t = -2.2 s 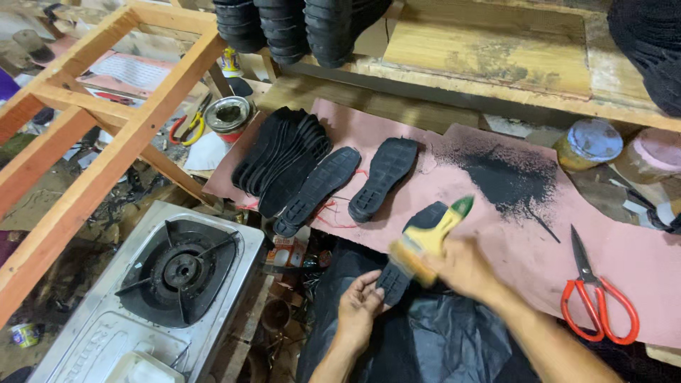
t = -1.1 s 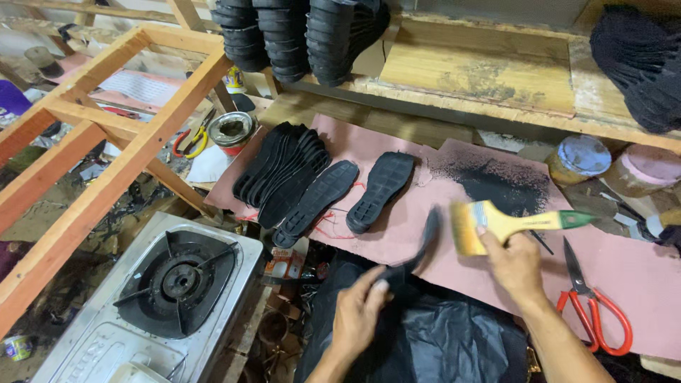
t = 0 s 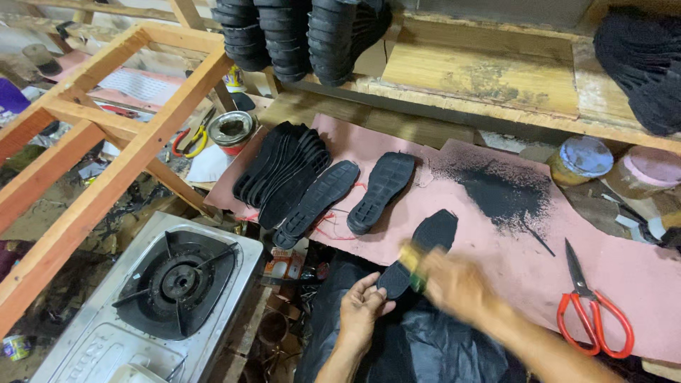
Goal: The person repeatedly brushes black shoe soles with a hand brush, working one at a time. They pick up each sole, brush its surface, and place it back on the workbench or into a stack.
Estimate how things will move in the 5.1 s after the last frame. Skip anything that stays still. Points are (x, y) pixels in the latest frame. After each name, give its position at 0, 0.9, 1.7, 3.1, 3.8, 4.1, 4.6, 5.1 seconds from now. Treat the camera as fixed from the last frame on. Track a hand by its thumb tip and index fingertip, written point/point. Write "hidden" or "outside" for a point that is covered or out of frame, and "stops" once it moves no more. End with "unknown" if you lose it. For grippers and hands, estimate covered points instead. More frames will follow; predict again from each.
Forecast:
yellow paintbrush with green tip: (415, 267) (422, 259) (499, 222) (494, 223) (480, 199) (417, 304) (443, 283) (432, 297)
black shoe sole: (418, 252) (406, 261) (386, 197) (380, 190) stops
black shoe sole: (316, 201) (316, 201) (316, 201) (405, 230) (410, 265) (416, 265) stops
left hand: (383, 291)/(379, 277) (372, 293)/(379, 289) (353, 234)/(356, 220) (377, 276)/(368, 257) (371, 305)/(370, 287) (379, 310)/(380, 289) (374, 304)/(380, 288) (355, 297)/(381, 288)
right hand: (431, 273)/(431, 270) (422, 268)/(428, 266) (477, 226)/(482, 242) (471, 225)/(480, 232) (470, 211)/(476, 211) (418, 304)/(426, 299) (418, 310)/(426, 312) (419, 313)/(429, 316)

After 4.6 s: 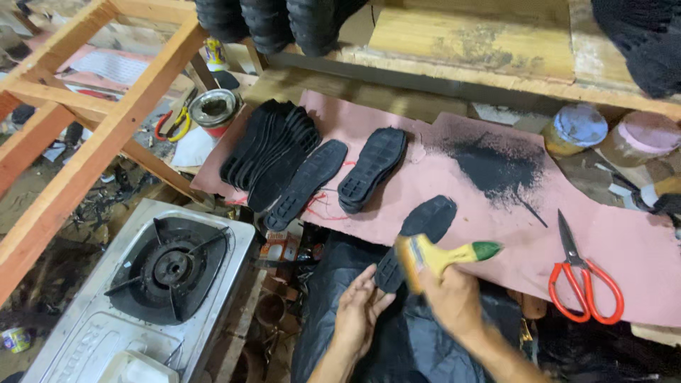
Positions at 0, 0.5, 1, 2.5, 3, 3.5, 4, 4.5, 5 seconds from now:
yellow paintbrush with green tip: (437, 259) (427, 272) (470, 188) (464, 191) (420, 291) (463, 182) (398, 256) (502, 196) (503, 206)
black shoe sole: (415, 243) (413, 242) (410, 242) (414, 242) (417, 241) (418, 240) (417, 243) (398, 245) (369, 165)
left hand: (369, 282)/(375, 266) (350, 275)/(376, 266) (375, 279)/(375, 264) (377, 275)/(376, 264) (359, 270)/(384, 269) (396, 294)/(386, 263) (369, 279)/(381, 272) (366, 267)/(373, 249) (340, 190)/(344, 176)
right hand: (413, 286)/(421, 287) (414, 288)/(424, 291) (461, 199)/(471, 203) (453, 202)/(459, 201) (412, 313)/(407, 305) (452, 194)/(462, 196) (400, 262)/(408, 259) (482, 200)/(491, 201) (481, 209)/(490, 211)

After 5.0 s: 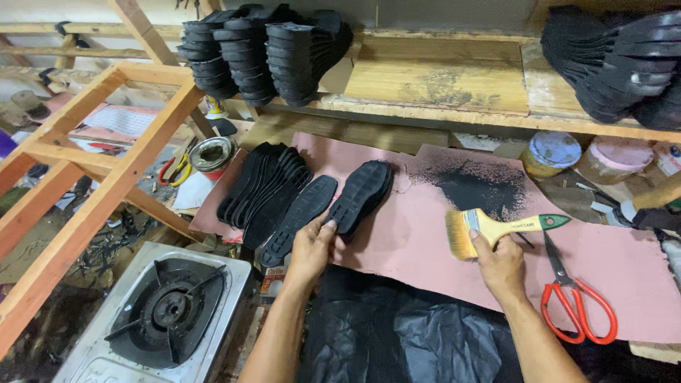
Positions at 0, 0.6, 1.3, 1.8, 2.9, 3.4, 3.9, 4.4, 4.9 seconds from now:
yellow paintbrush with green tip: (494, 229) (495, 230) (494, 231) (494, 231) (424, 249) (419, 312) (438, 310) (407, 336) (425, 325)
black shoe sole: (299, 218) (302, 215) (305, 237) (306, 233) (397, 284) (412, 273) (413, 277) (412, 278) (417, 274)
left hand: (333, 222)/(337, 209) (285, 253)/(270, 238) (286, 264)/(286, 276) (315, 272)/(305, 267) (364, 321)/(371, 305) (378, 318)/(384, 299) (371, 323)/(378, 304) (354, 308)/(382, 299) (346, 308)/(378, 297)
right hand: (473, 233)/(483, 234) (473, 235)/(483, 239) (474, 235)/(484, 239) (472, 235)/(482, 237) (421, 271)/(424, 259) (414, 321)/(428, 324) (417, 334)/(433, 342) (405, 351)/(418, 347) (418, 345)/(428, 339)

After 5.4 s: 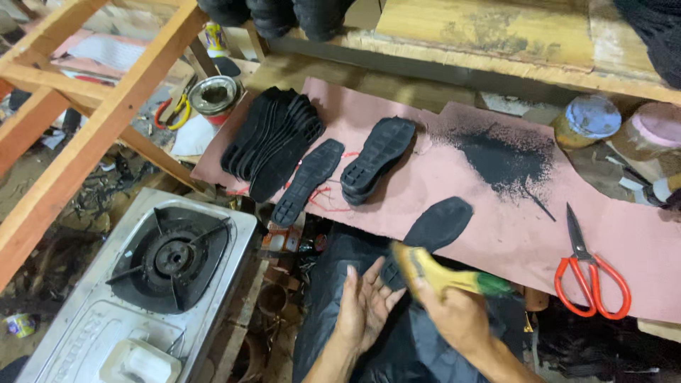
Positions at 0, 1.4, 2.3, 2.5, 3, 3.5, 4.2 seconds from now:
yellow paintbrush with green tip: (439, 277) (425, 259) (548, 188) (521, 201) (446, 177) (407, 258) (492, 177)
black shoe sole: (426, 240) (430, 231) (413, 222) (413, 214) (408, 218) (413, 218) (416, 215)
left hand: (348, 268)/(384, 258) (385, 269)/(393, 259) (385, 248)/(390, 235) (380, 256)/(373, 243) (381, 253)/(378, 243) (373, 268)/(377, 254) (384, 259)/(385, 245)
right hand: (417, 296)/(426, 302) (421, 276)/(424, 269) (522, 193)/(524, 199) (498, 208)/(502, 205) (442, 187)/(446, 185) (405, 277)/(412, 270) (471, 186)/(478, 186)

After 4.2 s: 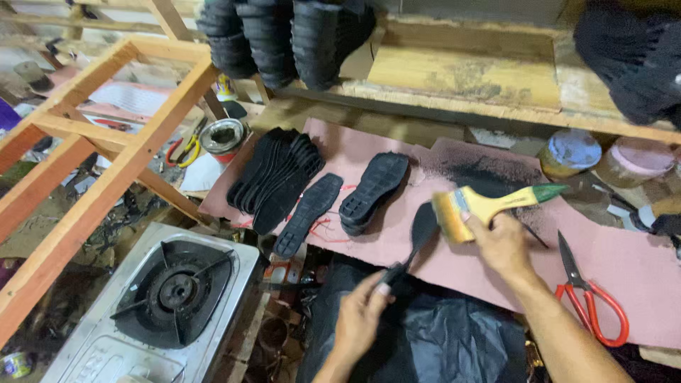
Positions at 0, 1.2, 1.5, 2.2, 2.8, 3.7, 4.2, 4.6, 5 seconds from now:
yellow paintbrush with green tip: (485, 206) (496, 211) (490, 213) (487, 214) (488, 213) (485, 213) (400, 238) (426, 245) (405, 306)
black shoe sole: (415, 245) (391, 253) (374, 182) (372, 187) stops
black shoe sole: (308, 215) (308, 215) (308, 215) (308, 215) (308, 214) (391, 255) (391, 261) (397, 258) (408, 259)
left hand: (384, 290)/(385, 275) (361, 279)/(364, 257) (335, 210)/(339, 199) (365, 218)/(344, 198) (297, 253)/(280, 234) (366, 298)/(352, 274) (360, 302)/(359, 284) (366, 304)/(366, 284) (372, 307)/(372, 285)
right hand: (466, 215)/(473, 216) (473, 213)/(476, 217) (469, 215)/(474, 225) (467, 217)/(475, 225) (468, 218)/(477, 228) (466, 216)/(476, 223) (398, 256)/(391, 243) (410, 260)/(419, 252) (398, 315)/(403, 312)

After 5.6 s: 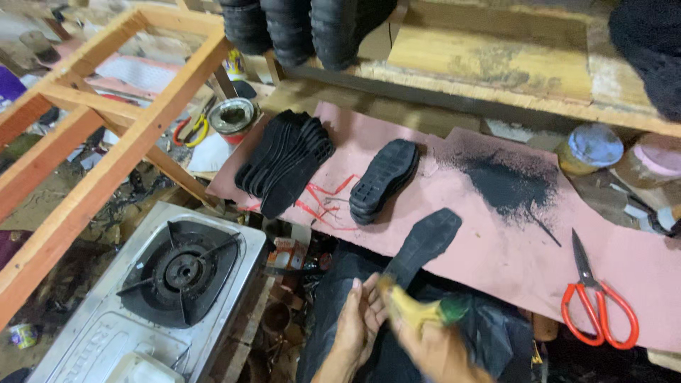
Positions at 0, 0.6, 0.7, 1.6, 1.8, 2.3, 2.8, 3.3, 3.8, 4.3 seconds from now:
yellow paintbrush with green tip: (416, 310) (407, 313) (405, 319) (474, 206) (491, 212) (470, 246) (449, 207) (426, 252) (457, 193) (415, 280)
left hand: (354, 283)/(378, 276) (363, 287)/(375, 275) (372, 290)/(377, 275) (375, 296)/(376, 278) (390, 310)/(386, 282) (381, 277)/(383, 262) (385, 283)/(384, 266) (386, 283)/(386, 268) (382, 285)/(381, 268) (375, 281)/(386, 274)
right hand: (401, 325)/(409, 317) (408, 336)/(408, 326) (403, 335)/(404, 325) (465, 219)/(475, 223) (473, 224)/(491, 236) (451, 260)/(455, 260) (440, 222)/(446, 232) (424, 267)/(423, 258) (446, 201)/(453, 207) (410, 299)/(410, 288)

